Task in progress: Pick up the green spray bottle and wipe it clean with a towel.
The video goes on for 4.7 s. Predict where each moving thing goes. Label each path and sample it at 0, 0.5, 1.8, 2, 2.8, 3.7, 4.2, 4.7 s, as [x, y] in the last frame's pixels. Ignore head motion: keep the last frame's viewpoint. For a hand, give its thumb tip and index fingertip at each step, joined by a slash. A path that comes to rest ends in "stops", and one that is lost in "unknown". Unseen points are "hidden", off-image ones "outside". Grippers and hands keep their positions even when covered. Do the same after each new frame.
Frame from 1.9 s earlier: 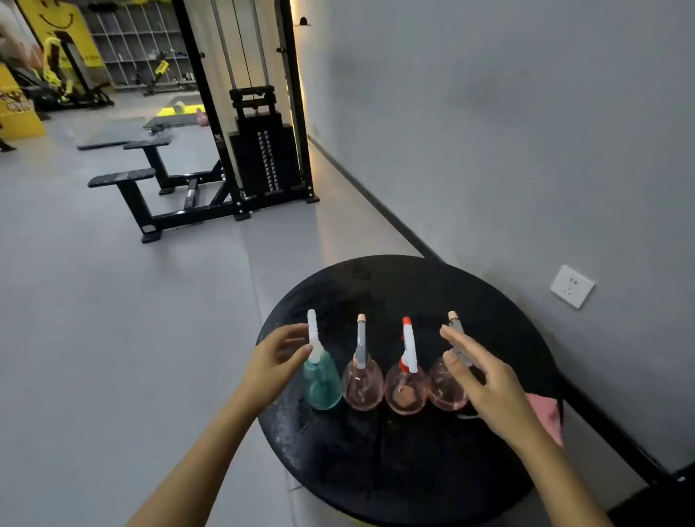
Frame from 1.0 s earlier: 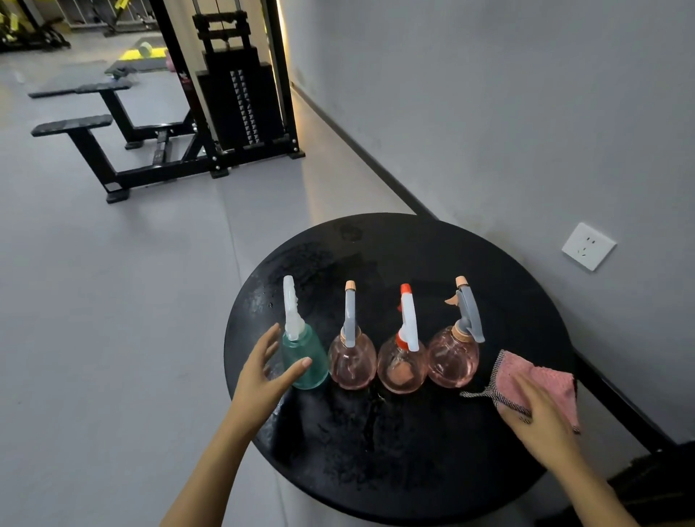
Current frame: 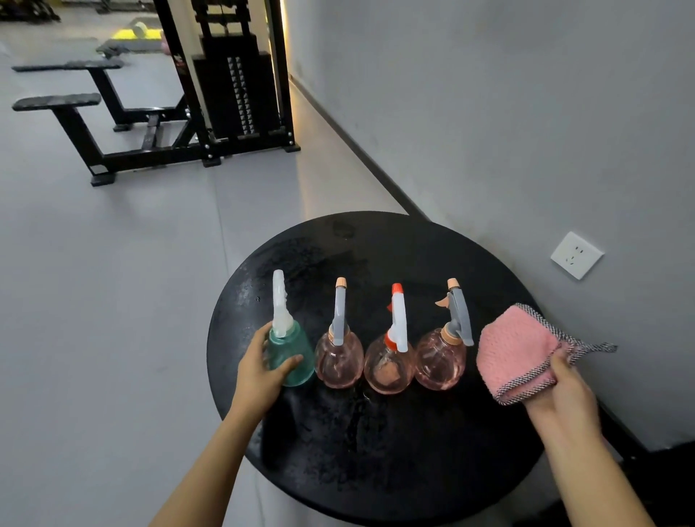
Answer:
green spray bottle: [290, 344] [263, 327] hidden hidden hidden hidden [533, 309] [626, 410]
pink towel with checkered trim: [523, 353] [551, 315] hidden hidden hidden hidden hidden hidden
left hand: [300, 361]/[282, 325] [283, 348]/[258, 297] unknown
right hand: [552, 345]/[540, 337] [622, 298]/[583, 283] unknown

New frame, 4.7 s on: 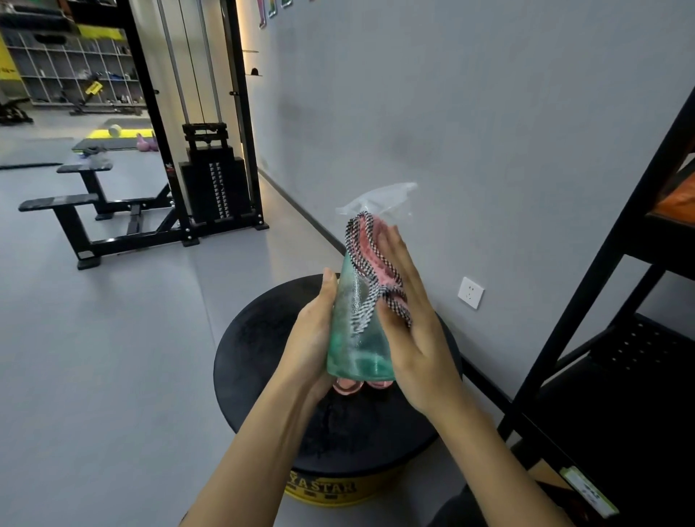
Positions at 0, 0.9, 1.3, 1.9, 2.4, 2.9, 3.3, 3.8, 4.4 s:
green spray bottle: [364, 299] [372, 284] [357, 282] [354, 280] [356, 276] [354, 272] [364, 279] [356, 278] [353, 278]
pink towel with checkered trim: [376, 263] [385, 254] [368, 306] [375, 302] [376, 319] [374, 279] [380, 267] [374, 311] [363, 312]
left hand: [335, 271]/[372, 278] [354, 283]/[377, 282] [340, 282]/[363, 285] [336, 276]/[363, 277] [346, 268]/[360, 278] [331, 273]/[364, 278] [351, 290]/[377, 285] [350, 279]/[363, 282] [344, 292]/[367, 290]
right hand: [376, 288]/[387, 231] [384, 280]/[395, 227] [367, 336]/[378, 271] [376, 325]/[385, 265] [373, 354]/[386, 285] [370, 306]/[384, 244] [379, 290]/[388, 236] [375, 338]/[381, 277] [356, 342]/[363, 280]

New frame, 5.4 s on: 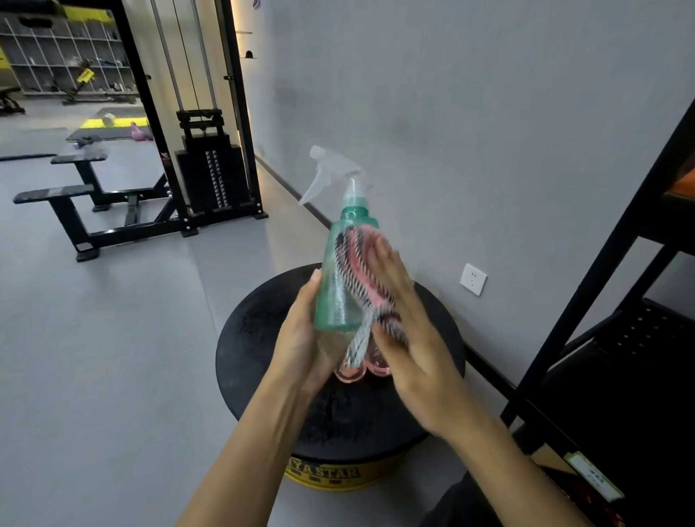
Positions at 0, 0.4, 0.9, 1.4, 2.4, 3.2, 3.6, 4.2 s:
green spray bottle: [347, 259] [360, 271] [350, 261] [345, 257] [365, 274] [351, 257] [361, 266] [354, 256]
pink towel with checkered trim: [366, 278] [371, 260] [362, 307] [358, 314] [384, 245] [376, 257] [381, 274] [370, 314]
left hand: [326, 273]/[364, 270] [350, 284]/[378, 271] [327, 276]/[364, 279] [331, 269]/[370, 271] [331, 275]/[377, 277] [323, 266]/[372, 265] [357, 291]/[383, 280] [343, 272]/[371, 279]
right hand: [366, 312]/[378, 245] [374, 285]/[384, 224] [357, 341]/[363, 274] [353, 355]/[357, 284] [384, 273]/[395, 213] [374, 291]/[383, 229] [384, 303]/[392, 238] [371, 351]/[374, 276]

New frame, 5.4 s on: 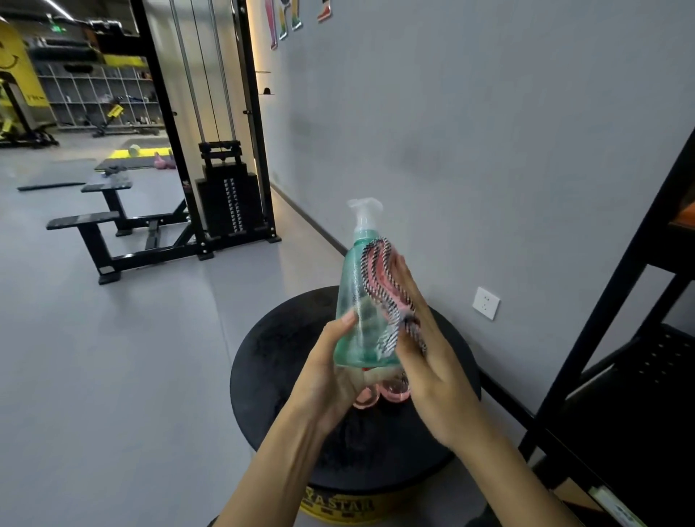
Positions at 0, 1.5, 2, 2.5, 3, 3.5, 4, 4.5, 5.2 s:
green spray bottle: [365, 293] [387, 313] [393, 316] [403, 342] [400, 343] [396, 338] [393, 339] [395, 336] [397, 331]
pink towel with checkered trim: [388, 290] [440, 322] [450, 291] [419, 305] [412, 293] [414, 294] [407, 292] [404, 289] [415, 286]
left hand: [372, 317]/[392, 306] [381, 337]/[399, 322] [391, 342]/[401, 326] [404, 371]/[407, 345] [397, 362]/[414, 349] [378, 356]/[410, 346] [392, 361]/[404, 350] [395, 355]/[395, 344] [409, 373]/[386, 333]
right hand: [389, 320]/[395, 260] [437, 305]/[397, 300] [454, 269]/[416, 260] [417, 257]/[397, 294] [418, 260]/[384, 284] [414, 255]/[382, 269] [405, 254]/[375, 277] [395, 252]/[381, 282] [410, 246]/[400, 275]

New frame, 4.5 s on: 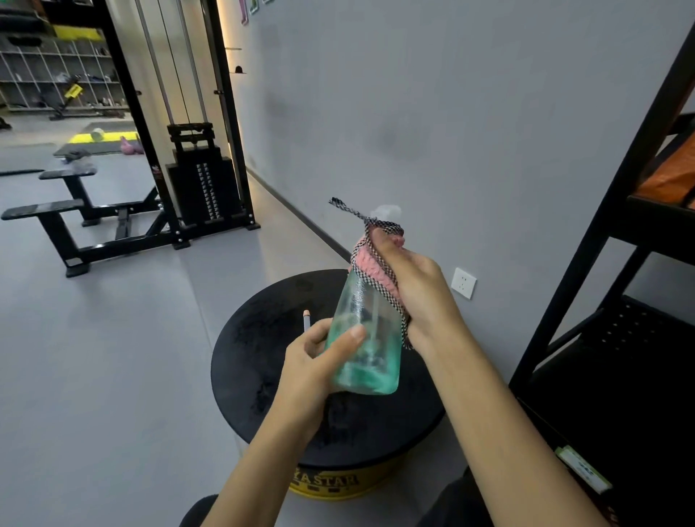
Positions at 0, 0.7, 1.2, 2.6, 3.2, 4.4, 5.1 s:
pink towel with checkered trim: [378, 267] [388, 264] [391, 257] [387, 259] [392, 262] [383, 266] [372, 268]
left hand: [368, 332]/[370, 321] [383, 348]/[361, 311] [363, 340]/[383, 322] [369, 336]/[373, 324] [344, 322]/[365, 315] [359, 362]/[392, 342] [377, 358]/[375, 331]
right hand: [367, 230]/[355, 261] [382, 223]/[373, 254] [395, 222]/[364, 238] [384, 227]/[367, 247] [395, 231]/[373, 244] [385, 232]/[350, 246] [357, 238]/[357, 254]

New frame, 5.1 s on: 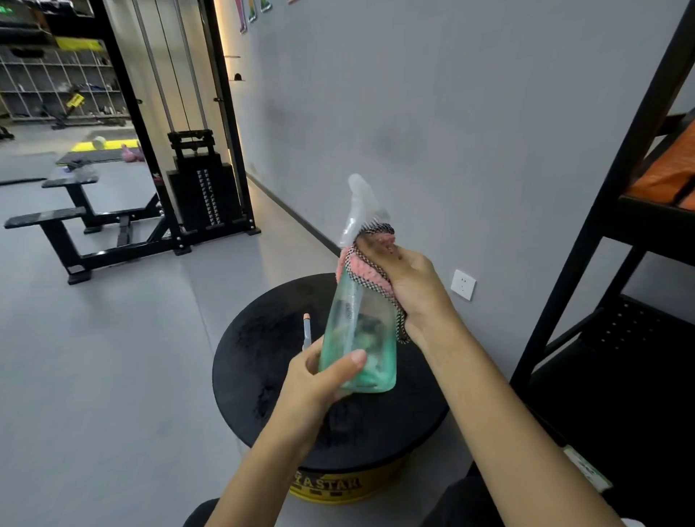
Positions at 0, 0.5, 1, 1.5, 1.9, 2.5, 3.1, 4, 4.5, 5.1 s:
green spray bottle: [363, 306] [360, 311] [353, 314] [350, 314] [357, 309] [359, 310] [357, 303] [358, 314] [359, 313] [353, 319]
pink towel with checkered trim: [369, 271] [368, 269] [369, 270] [368, 269] [370, 265] [369, 265] [371, 258] [355, 265] [360, 267] [405, 304]
left hand: [374, 358]/[373, 333] [350, 358]/[379, 340] [337, 352]/[378, 338] [330, 348]/[378, 344] [374, 369]/[359, 322] [377, 376]/[354, 333] [357, 349]/[368, 326] [380, 377]/[374, 343] [378, 376]/[372, 341] [363, 373]/[363, 341]
right hand: [354, 242]/[354, 257] [363, 241]/[346, 253] [367, 239]/[339, 255] [365, 240]/[338, 257] [357, 235]/[355, 250] [351, 235]/[352, 257] [364, 219]/[356, 245] [343, 229]/[342, 254] [347, 232]/[343, 260] [414, 265]/[384, 270]

